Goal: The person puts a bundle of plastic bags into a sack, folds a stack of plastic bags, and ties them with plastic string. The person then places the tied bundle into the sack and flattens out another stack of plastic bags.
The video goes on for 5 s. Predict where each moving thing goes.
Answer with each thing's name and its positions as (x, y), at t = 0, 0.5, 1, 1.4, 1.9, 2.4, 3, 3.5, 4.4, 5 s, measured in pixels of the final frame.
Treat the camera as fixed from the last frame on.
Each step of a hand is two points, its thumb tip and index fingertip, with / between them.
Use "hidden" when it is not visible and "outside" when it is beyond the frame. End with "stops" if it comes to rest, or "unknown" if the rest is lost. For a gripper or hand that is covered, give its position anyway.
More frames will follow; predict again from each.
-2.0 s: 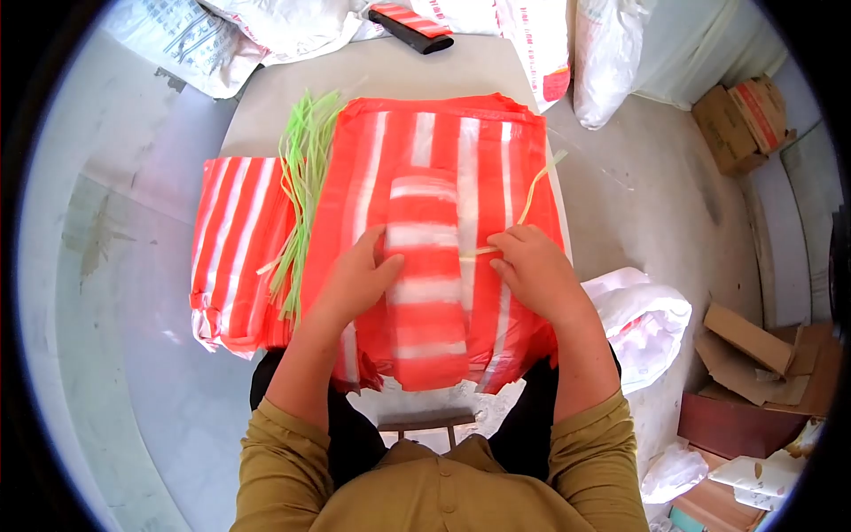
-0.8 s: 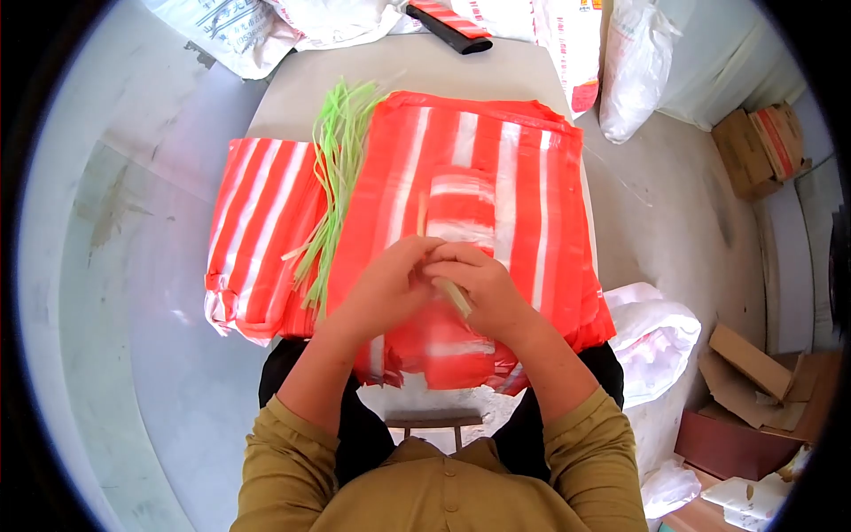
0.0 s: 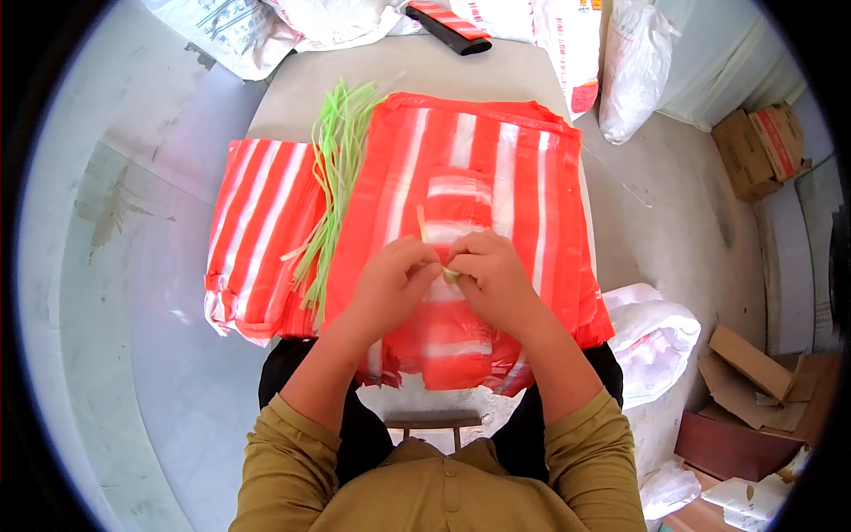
folded bundle of red-and-white striped bags: (457, 279) (457, 278) (455, 279) (451, 280) (454, 279) (454, 280) (453, 280) (453, 281) (454, 282) (423, 272)
yellow-green plastic string: (447, 271) (447, 261) (448, 268) (439, 274) (439, 269) (452, 263) (444, 259) (443, 267) (448, 270) (423, 261)
left hand: (434, 268)/(431, 266) (421, 258)/(415, 259) (422, 263)/(402, 267) (420, 263)/(402, 267) (422, 264)/(405, 269) (438, 270)/(448, 251) (437, 267)/(433, 265) (433, 271)/(431, 267) (418, 267)/(412, 245) (410, 260)/(425, 250)
right hand: (458, 274)/(456, 268) (469, 262)/(470, 257) (473, 271)/(476, 268) (452, 279)/(449, 277) (444, 271)/(451, 275) (444, 271)/(447, 272) (449, 271)/(443, 256) (448, 270)/(447, 255) (477, 273)/(488, 245) (455, 272)/(463, 233)

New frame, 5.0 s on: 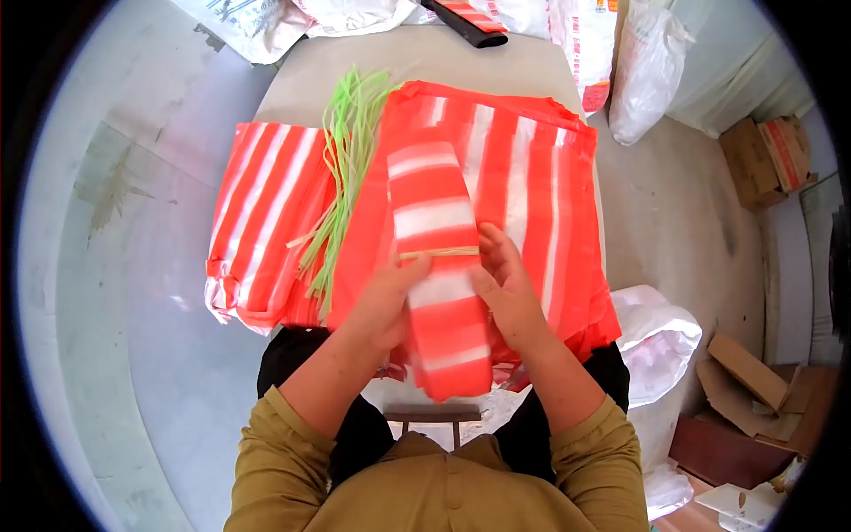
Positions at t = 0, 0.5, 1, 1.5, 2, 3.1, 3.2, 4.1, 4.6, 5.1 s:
folded bundle of red-and-white striped bags: (439, 263) (447, 257) (460, 313) (467, 456) (506, 486) (543, 462) (541, 463) (573, 432) (621, 426) (611, 399)
yellow-green plastic string: (439, 253) (455, 261) (452, 327) (459, 481) (491, 515) (523, 491) (526, 490) (573, 433) (638, 419) (621, 395)
left hand: (426, 251)/(440, 242) (429, 248)/(444, 237) (442, 349)/(438, 312) (434, 492)/(436, 454) (459, 522)/(460, 501) (489, 516)/(496, 468) (494, 514)/(501, 462) (524, 488)/(536, 444) (568, 476)/(578, 436) (573, 468)/(574, 459)
right hand: (472, 265)/(479, 225) (483, 257)/(466, 260) (492, 323)/(479, 303) (481, 470)/(494, 424) (554, 488)/(572, 451) (592, 465)/(606, 421) (597, 492)/(608, 425) (595, 441)/(613, 402) (628, 445)/(658, 407) (619, 399)/(628, 388)

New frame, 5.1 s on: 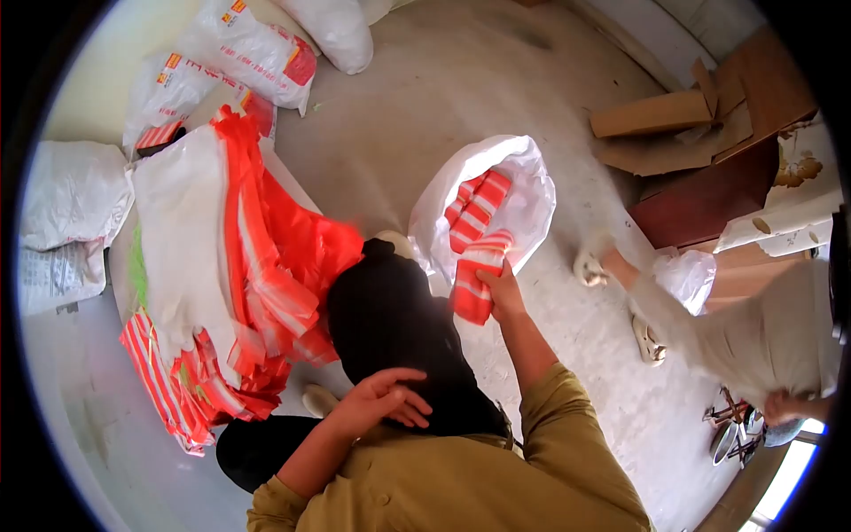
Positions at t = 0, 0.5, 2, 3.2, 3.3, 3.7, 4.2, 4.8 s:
folded bundle of red-and-white striped bags: (480, 275) (478, 221) (481, 212) stops
yellow-green plastic string: (480, 265) (478, 217) hidden hidden hidden hidden hidden hidden
left hand: (404, 391)/(420, 376) (392, 393)/(412, 387) (394, 392)/(415, 385) (406, 394)/(428, 374) (403, 403)/(429, 379) (304, 419)/(322, 394) (191, 423)/(190, 400) (146, 317)/(137, 312)
right hand: (477, 272)/(488, 251) (463, 241)/(480, 234) (508, 259)/(544, 251) (513, 253)/(517, 251) (528, 267)/(534, 260) (536, 279)/(533, 281) (368, 208)/(371, 193) (248, 217)/(262, 174)

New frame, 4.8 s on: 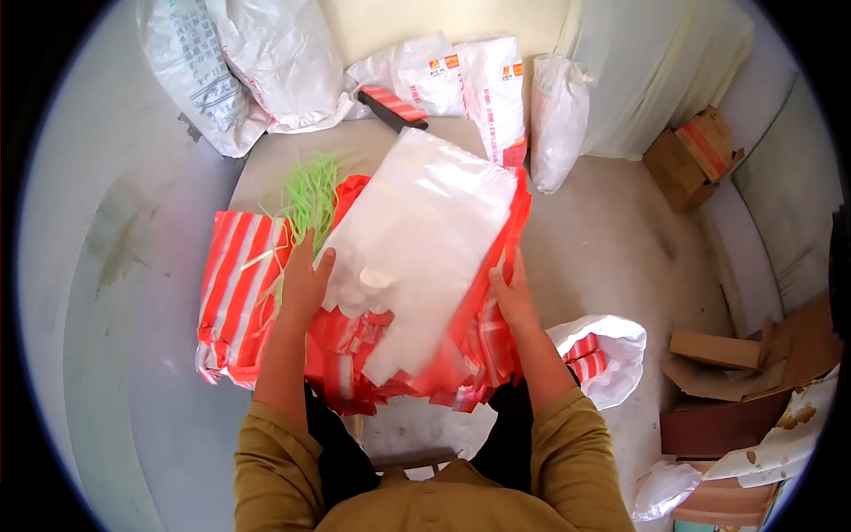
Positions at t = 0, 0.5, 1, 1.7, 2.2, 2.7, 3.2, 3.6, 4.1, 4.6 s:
loose stack of white and red plastic bags: (419, 253) (415, 253) (411, 262) (410, 268) (408, 267) (409, 265) (412, 263) (422, 243) (429, 244) (424, 252)
left hand: (331, 250)/(309, 231) (342, 248)/(328, 231) (338, 269)/(328, 266) (337, 265)/(324, 251) (399, 338)/(434, 300) (408, 320)/(437, 297) (410, 315)/(432, 290) (405, 298)/(397, 274) (423, 289)/(411, 266) (421, 279)/(408, 261)
right hand: (493, 269)/(517, 247) (483, 252)/(503, 231) (484, 244)/(495, 225) (516, 239)/(503, 236) (515, 265)/(507, 264) (500, 279)/(488, 283) (485, 300)/(482, 289) (455, 324)/(476, 272) (426, 342)/(452, 277) (510, 283)/(504, 281)

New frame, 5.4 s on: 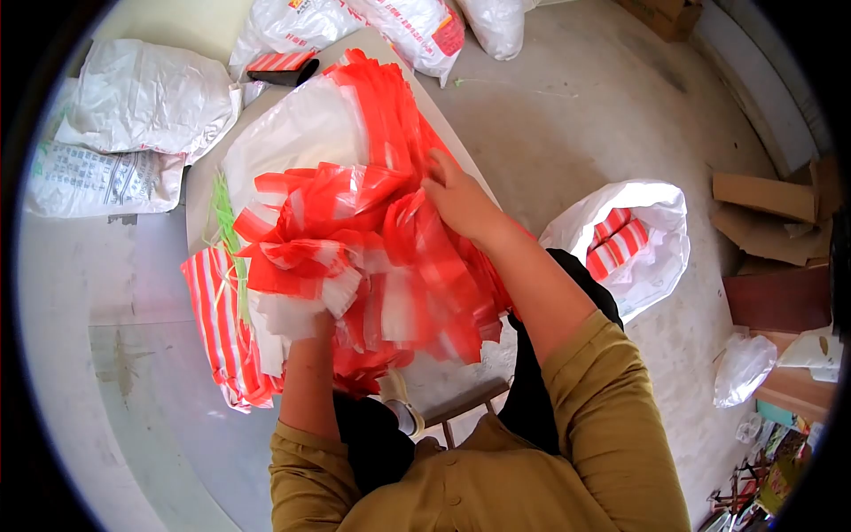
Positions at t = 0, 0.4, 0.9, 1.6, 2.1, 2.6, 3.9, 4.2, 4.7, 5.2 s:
loose stack of white and red plastic bags: (335, 213) (332, 209) (327, 201) (318, 195) (321, 198) (312, 198) (324, 202) (324, 194) (327, 188) (301, 180)
left hand: (326, 247)/(320, 242) (325, 243)/(324, 244) (303, 236)/(306, 241) (275, 240)/(271, 238) (283, 242)/(276, 237) (275, 245)/(261, 235) (330, 257)/(320, 240) (340, 263)/(330, 244) (340, 260)/(331, 241) (281, 219)/(270, 206)
right hand: (423, 179)/(434, 153) (416, 157)/(398, 159) (378, 182)/(388, 144) (358, 190)/(373, 143) (373, 180)/(357, 173) (361, 170)/(349, 172) (375, 191)/(338, 209) (322, 264)/(347, 222) (318, 338)/(324, 238) (368, 249)/(349, 241)

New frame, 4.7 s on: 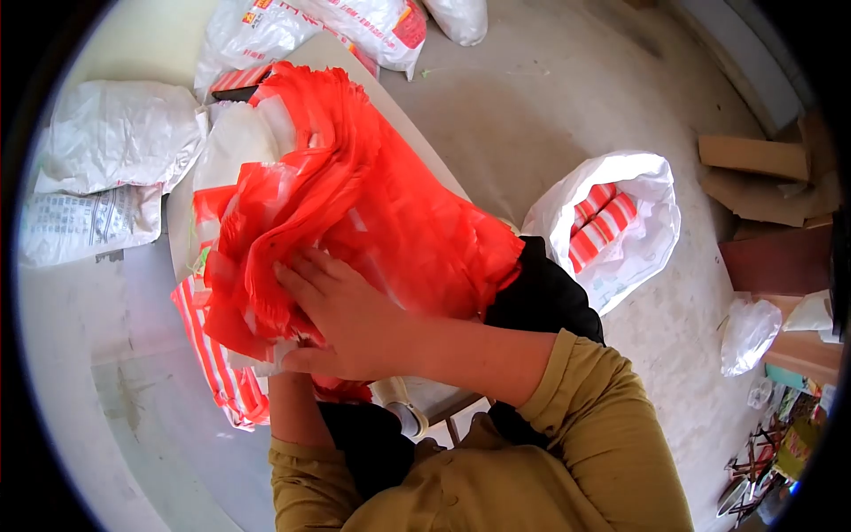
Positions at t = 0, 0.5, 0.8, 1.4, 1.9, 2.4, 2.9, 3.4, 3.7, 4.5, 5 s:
loose stack of white and red plastic bags: (283, 206) (263, 199) (245, 201) (245, 214) (257, 214) (286, 221) (272, 257) (269, 284) (299, 269) (268, 282) (288, 252)
left hand: (309, 275)/(298, 257) (249, 240)/(238, 229) (234, 247)/(224, 236) (237, 266)/(225, 251) (271, 316)/(257, 298) (318, 310)/(314, 291) (351, 308)/(347, 266) (219, 320)/(202, 296) (237, 307)/(230, 292) (279, 310)/(267, 281) (316, 285)/(296, 244)
right hand: (288, 359)/(283, 259) (337, 259)/(318, 253) (325, 212)/(313, 205) (323, 122)/(304, 125) (303, 93)/(287, 95) (335, 70)/(329, 72) (279, 242)/(239, 221) (352, 243)/(335, 219) (361, 198)/(389, 152) (280, 249)/(256, 227) (269, 228)/(247, 203)

